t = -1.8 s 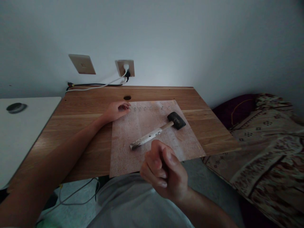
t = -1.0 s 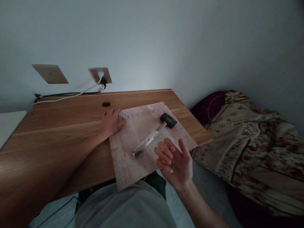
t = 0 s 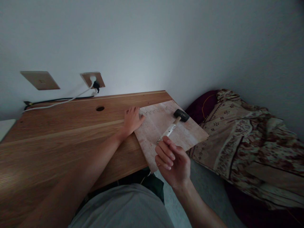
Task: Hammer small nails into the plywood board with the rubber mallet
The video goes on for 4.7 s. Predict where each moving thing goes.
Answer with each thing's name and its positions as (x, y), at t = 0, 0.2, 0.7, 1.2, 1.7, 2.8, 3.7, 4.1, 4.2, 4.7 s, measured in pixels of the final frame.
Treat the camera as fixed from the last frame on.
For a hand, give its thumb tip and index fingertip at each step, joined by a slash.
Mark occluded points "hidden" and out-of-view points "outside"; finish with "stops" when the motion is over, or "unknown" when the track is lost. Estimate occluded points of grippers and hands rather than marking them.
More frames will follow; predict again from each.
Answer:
plywood board: (169, 128) (168, 129) (164, 130) (147, 134) (108, 142) (65, 147) stops
left hand: (143, 115)/(140, 111) (142, 115)/(140, 111) (143, 116)/(141, 112) (129, 114)/(126, 111) (104, 120)/(102, 115) (104, 111)/(103, 108) (106, 151)/(112, 162) (110, 152)/(115, 162) (110, 152)/(114, 163) (102, 147)/(110, 161)
right hand: (172, 143)/(172, 147) (172, 139)/(167, 147) (193, 131)/(195, 126) (187, 139)/(182, 134) (158, 146)/(157, 141) (114, 155)/(116, 120) unknown

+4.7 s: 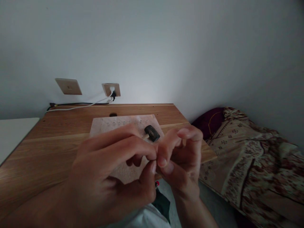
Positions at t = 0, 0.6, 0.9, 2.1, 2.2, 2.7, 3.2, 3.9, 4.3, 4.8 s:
left hand: (150, 155)/(161, 167) (150, 153)/(159, 165) (151, 154)/(163, 168) (155, 157)/(159, 170) (156, 155)/(163, 169) (155, 158)/(161, 168) (153, 175)/(164, 188) (149, 146)/(153, 146) (100, 127)/(123, 146) (129, 126)/(128, 125)
right hand: (160, 162)/(180, 137) (175, 172)/(182, 122) (172, 168)/(178, 120) (166, 166)/(172, 115) (166, 165)/(171, 113) (174, 160)/(175, 114) (171, 151)/(171, 108) (173, 148)/(169, 135) (181, 150)/(174, 151) (147, 121)/(148, 122)

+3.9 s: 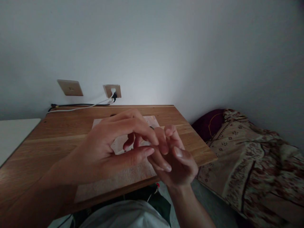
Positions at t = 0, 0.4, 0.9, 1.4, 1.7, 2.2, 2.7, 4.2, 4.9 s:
bunch of small nails: (125, 124) (125, 124) (125, 124) (125, 124) (125, 124) (125, 124) (125, 124) (136, 114) (135, 115)
left hand: (151, 149)/(154, 149) (103, 130)/(124, 148) (130, 127)/(129, 126) (108, 128)/(110, 126) (108, 127)/(110, 127) (109, 112)/(111, 112) (113, 126)/(114, 126) (121, 116)/(121, 122) (125, 124)/(124, 126)
right hand: (175, 150)/(170, 137) (182, 153)/(175, 153) (148, 123)/(148, 123) (147, 123)/(147, 123) (142, 111)/(142, 112) (140, 111)/(143, 117) (141, 122)/(141, 123) (136, 105)/(137, 112) (133, 109)/(135, 115)

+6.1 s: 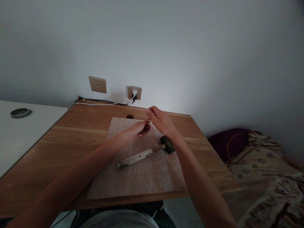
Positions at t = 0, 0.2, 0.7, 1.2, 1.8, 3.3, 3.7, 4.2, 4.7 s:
plywood board: (141, 153) (141, 153) (141, 153) (136, 155) (76, 156) (148, 161) stops
rubber mallet with white handle: (149, 153) (149, 153) (149, 153) (149, 153) (149, 153) (164, 162) (196, 172) (187, 157) (178, 155)
bunch of small nails: (145, 129) (149, 135) (158, 153) stops
left hand: (150, 121)/(148, 129) (157, 125)/(152, 137) (124, 134)/(120, 130) (104, 152)/(98, 143) (22, 150)/(16, 151) (142, 143)/(147, 139) (145, 143)/(148, 142) (149, 148)/(151, 149) (142, 150)/(147, 150)
right hand: (146, 109)/(146, 115) (153, 113)/(151, 117) (181, 151)/(181, 146) (173, 162)/(173, 152) (120, 163)/(121, 153) (159, 158)/(156, 160) (185, 158)/(189, 158) (175, 149)/(175, 144) (166, 148)/(162, 143)

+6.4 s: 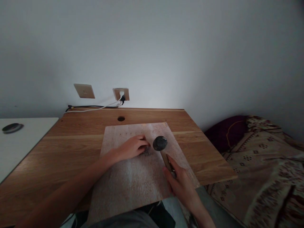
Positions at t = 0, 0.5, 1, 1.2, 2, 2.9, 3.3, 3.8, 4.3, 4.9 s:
rubber mallet with white handle: (171, 170) (175, 153) (173, 144) stops
small nail: hidden (155, 129) (160, 128) (161, 129) (161, 129) (160, 128) stops
left hand: (144, 148)/(150, 148) (153, 132)/(156, 132) (156, 130)/(161, 129) (158, 130)/(163, 130) (159, 131)/(163, 129) (158, 131)/(162, 124) (157, 131)/(161, 124) (157, 131)/(162, 124) (157, 131)/(162, 125) (149, 149)/(149, 146)
right hand: (164, 167)/(162, 156) (168, 147)/(167, 142) (169, 136)/(167, 135) (169, 136)/(167, 137) (169, 134)/(169, 135) (168, 136)/(169, 136) stops

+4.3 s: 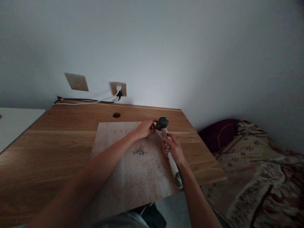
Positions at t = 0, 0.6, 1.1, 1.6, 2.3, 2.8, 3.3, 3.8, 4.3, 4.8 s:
small nail: hidden hidden hidden hidden hidden hidden hidden (153, 149) (155, 145) (144, 129)
left hand: (153, 130)/(159, 124) (144, 148)/(145, 146) (140, 152)/(144, 152) (152, 125)/(154, 125) (148, 130)/(152, 130) (147, 129)/(152, 123) (148, 130)/(151, 124) (154, 145)/(153, 142) (150, 145)/(153, 147) (142, 131)/(145, 130)
right hand: (164, 138)/(164, 136) (165, 137)/(166, 136) (165, 137)/(165, 136) (164, 137)/(165, 136) (165, 137)/(164, 135) (159, 138)/(157, 137) (158, 139)/(157, 137) (165, 135)/(166, 136) stops

